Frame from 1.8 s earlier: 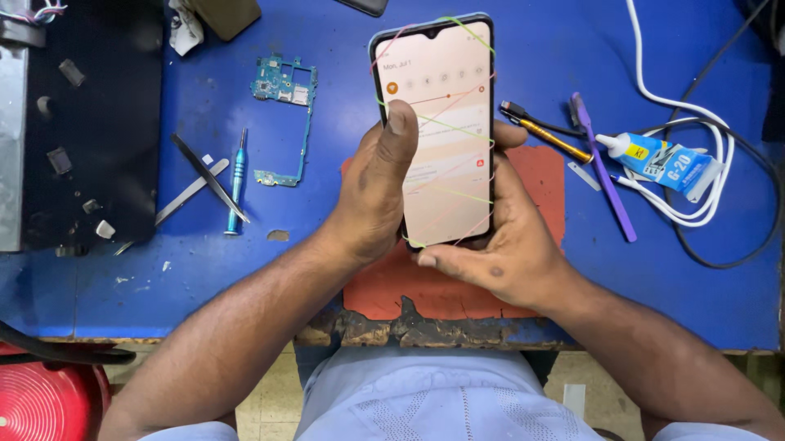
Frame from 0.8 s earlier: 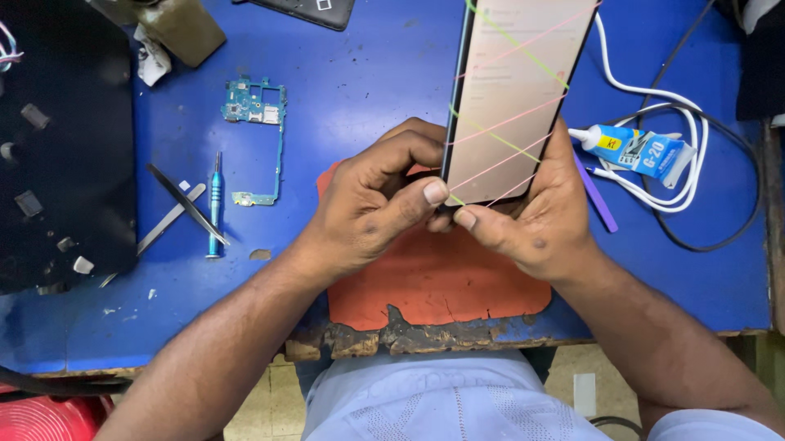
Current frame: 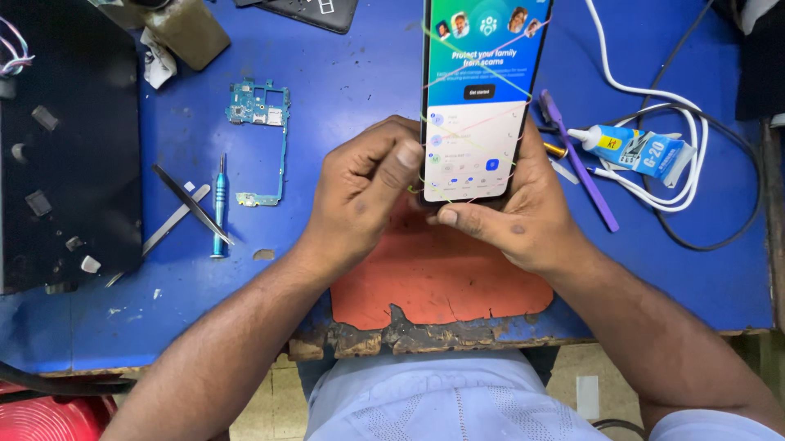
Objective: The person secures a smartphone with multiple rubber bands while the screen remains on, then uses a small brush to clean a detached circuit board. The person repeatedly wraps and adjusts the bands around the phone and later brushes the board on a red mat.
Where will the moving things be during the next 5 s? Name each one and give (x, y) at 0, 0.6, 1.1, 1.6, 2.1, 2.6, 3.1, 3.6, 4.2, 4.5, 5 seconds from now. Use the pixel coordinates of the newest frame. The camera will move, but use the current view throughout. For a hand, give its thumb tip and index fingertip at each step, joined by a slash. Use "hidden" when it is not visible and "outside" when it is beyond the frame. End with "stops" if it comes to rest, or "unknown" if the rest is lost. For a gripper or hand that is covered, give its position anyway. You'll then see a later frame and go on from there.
light blue smartphone: (481, 88) (460, 97) (453, 102) (454, 104) (454, 106) (452, 107) (430, 130) (429, 145) (434, 159) (438, 172) (435, 168)
left hand: (414, 145)/(431, 161) (385, 145)/(417, 101) (382, 145)/(408, 108) (384, 148)/(409, 112) (389, 150)/(411, 110) (388, 147)/(410, 107) (366, 117)/(369, 72) (375, 123)/(375, 83) (358, 113)/(382, 82) (364, 123)/(379, 125) (360, 109)/(366, 129)
right hand: (446, 208)/(477, 101) (447, 205)/(479, 96) (456, 214)/(479, 99) (450, 204)/(471, 104) (453, 188)/(463, 128) (449, 190)/(461, 128) (472, 185)/(448, 137) (482, 171)/(426, 134) (507, 157)/(411, 175) (513, 173)/(417, 196) (508, 164)/(418, 195)

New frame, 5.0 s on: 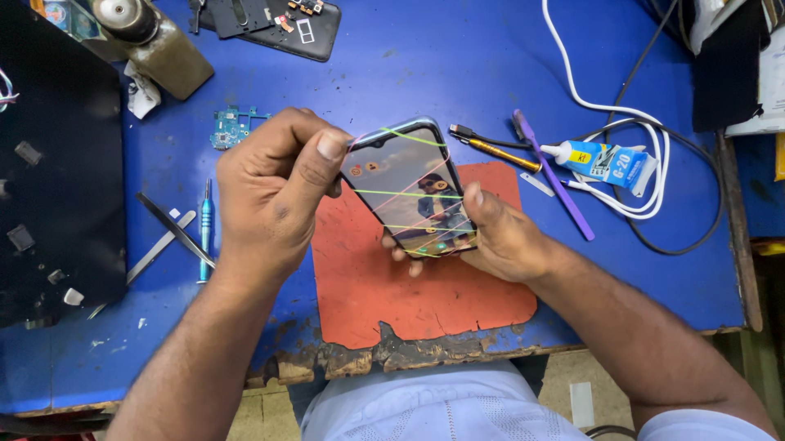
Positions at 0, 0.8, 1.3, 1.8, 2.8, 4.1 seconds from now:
light blue smartphone: (411, 191) (399, 205) (413, 183) (227, 140) (384, 206) (110, 130)
green rubber band: (382, 207) (382, 207) (382, 207) (382, 207) (472, 166) (246, 197)
left hand: (336, 140)/(343, 158) (330, 138)/(325, 176) (298, 118)/(321, 101) (231, 107)/(262, 90) (412, 196)/(423, 156) outside
right hand: (479, 185)/(398, 216) (467, 195)/(400, 236) (482, 165)/(394, 198) (434, 198)/(432, 190) (511, 159)/(507, 178) (422, 229)/(459, 244)

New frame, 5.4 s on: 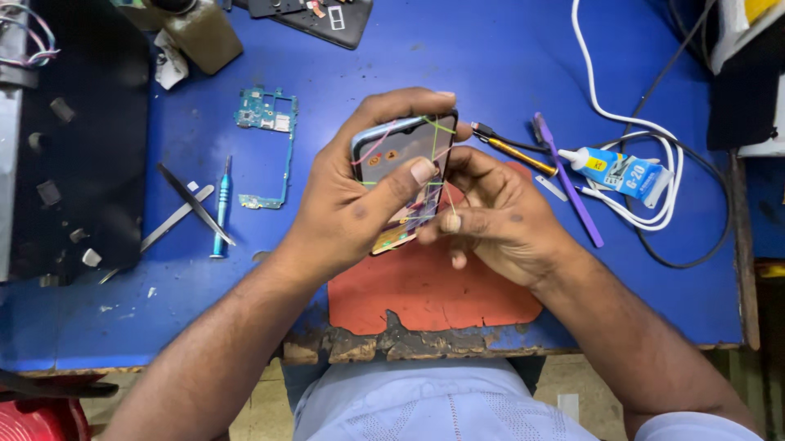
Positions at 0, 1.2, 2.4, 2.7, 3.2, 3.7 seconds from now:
light blue smartphone: (402, 181) (464, 220) (325, 133) (322, 134) (354, 152) (362, 159)
green rubber band: (442, 165) (516, 200) (358, 123) (359, 128) (381, 141) (383, 148)
left hand: (427, 168)/(434, 107) (486, 229)/(510, 185) (296, 84)/(279, 30) (274, 86)/(261, 36) (307, 106)/(333, 61) (294, 115)/(346, 68)
right hand: (448, 214)/(427, 162) (522, 206)/(507, 172) (451, 219)/(449, 205) (446, 223)/(439, 208) (429, 231)/(452, 169) (419, 240)/(436, 165)

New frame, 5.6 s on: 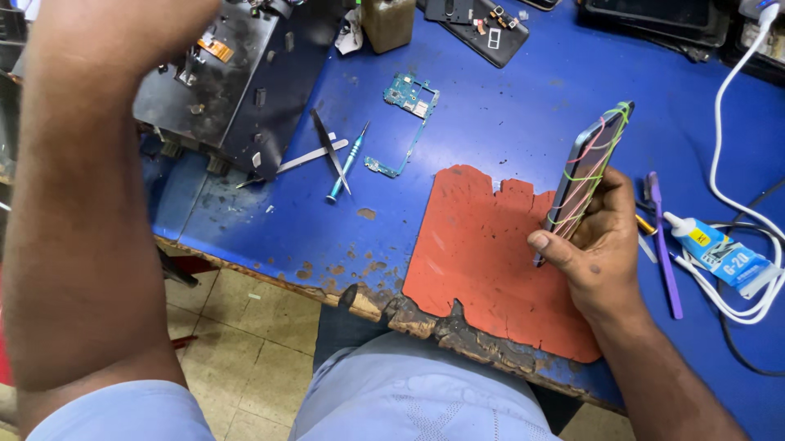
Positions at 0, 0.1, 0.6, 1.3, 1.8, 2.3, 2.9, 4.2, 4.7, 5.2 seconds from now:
light blue smartphone: (585, 181) (587, 180) (583, 181) (591, 183) (564, 198) (719, 173) (708, 170) (549, 258) (555, 241) (564, 231)
green rubber band: (601, 165) (603, 164) (601, 165) (613, 168) (599, 182) (759, 177) (741, 171) (563, 285) (560, 271) (556, 261)
orange rubber band: hidden hidden hidden hidden (554, 108) (611, 235) (630, 259) (526, 212) stops
left hand: (212, 6)/(208, 4) (205, 4)/(201, 4) outside outside (547, 141)/(561, 40) (564, 274)/(564, 270) (585, 359)/(560, 345) (505, 216)/(518, 226) (504, 264)/(535, 215) (511, 250)/(531, 212)
right hand: (534, 237)/(580, 170) (535, 235)/(582, 167) (535, 237)/(582, 167) (535, 241)/(591, 171) (555, 219)/(579, 182) (689, 199)/(729, 162) (719, 183)/(713, 147) (536, 247)/(571, 249) (545, 232)/(578, 237) (562, 217)/(581, 227)

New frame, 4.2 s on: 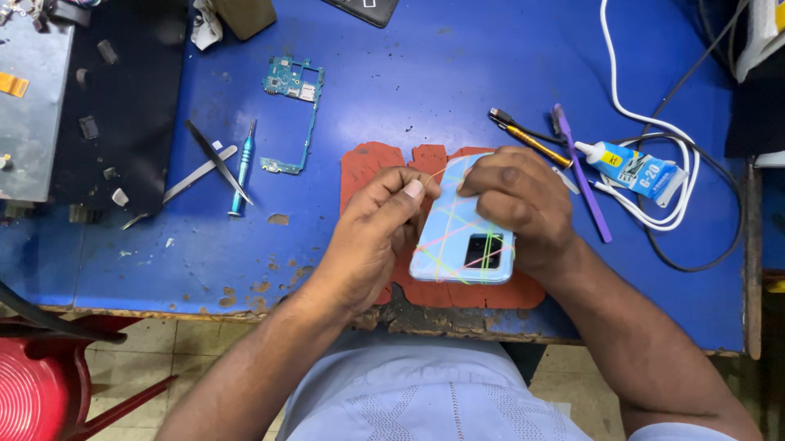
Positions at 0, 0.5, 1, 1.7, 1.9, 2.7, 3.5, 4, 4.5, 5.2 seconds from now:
light blue smartphone: (469, 220) (471, 201) (480, 186) (478, 174) (477, 172) (467, 168) (475, 153) (495, 134) (439, 187) (431, 206)
green rubber band: (488, 245) (484, 231) (479, 220) (464, 208) (455, 203) (447, 194) (457, 173) (521, 120) (459, 178) (454, 199)
orange rubber band: (439, 174) (442, 178) (441, 177) (432, 167) (432, 162) (429, 157) (449, 145) (476, 130) (423, 198) (416, 213)
left hand: (417, 184)/(436, 191) (410, 247)/(449, 174) (426, 223)/(446, 172) (415, 197)/(434, 166) (408, 185)/(425, 166) (402, 176)/(381, 124) (382, 190)/(364, 144) (433, 84)/(439, 41) (411, 80)/(420, 120) (401, 89)/(413, 137)
right hand: (455, 211)/(487, 206) (463, 191)/(492, 191) (477, 171)/(494, 179) (480, 168)/(486, 165) (478, 165)/(485, 162) (478, 156)/(483, 157) (492, 142)/(493, 140) (485, 156)/(503, 107) (443, 210)/(445, 169) (436, 230)/(428, 183)

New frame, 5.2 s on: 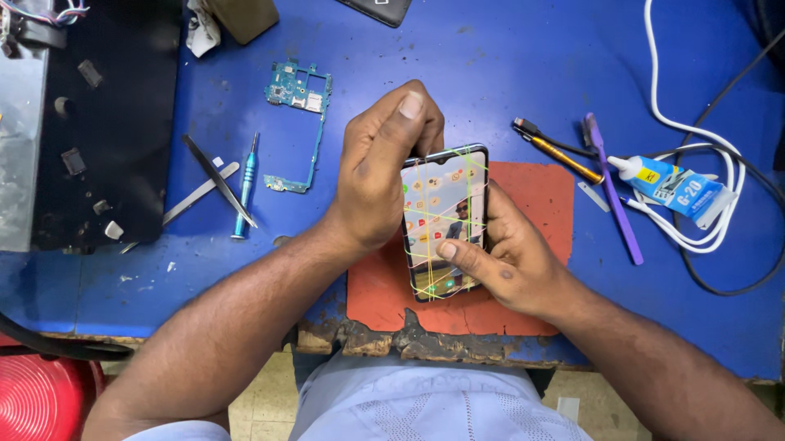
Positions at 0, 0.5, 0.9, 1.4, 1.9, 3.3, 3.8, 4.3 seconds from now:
light blue smartphone: (444, 223) (446, 223) (445, 219) (461, 187) (449, 173) (440, 178) (444, 186) (443, 188)
green rubber band: (469, 211) (470, 210) (465, 211) (493, 183) (475, 169) (462, 174) (466, 184) (466, 186)
orange rubber band: (427, 225) (429, 225) (425, 224) (450, 203) (433, 199) (421, 184) (424, 189) (424, 191)
left hand: (411, 100)/(425, 149) (406, 102)/(416, 149) (407, 92)/(409, 146) (482, 144)/(498, 114) (460, 130)/(473, 99) (386, 74)/(483, 103) (394, 77)/(479, 106) (396, 80)/(481, 108)
right hand: (448, 245)/(441, 192) (448, 246)/(440, 194) (446, 242)/(439, 188) (469, 216)/(475, 160) (506, 181)/(499, 148) (493, 186)/(483, 153) (493, 180)/(496, 164) (492, 182)/(493, 170)

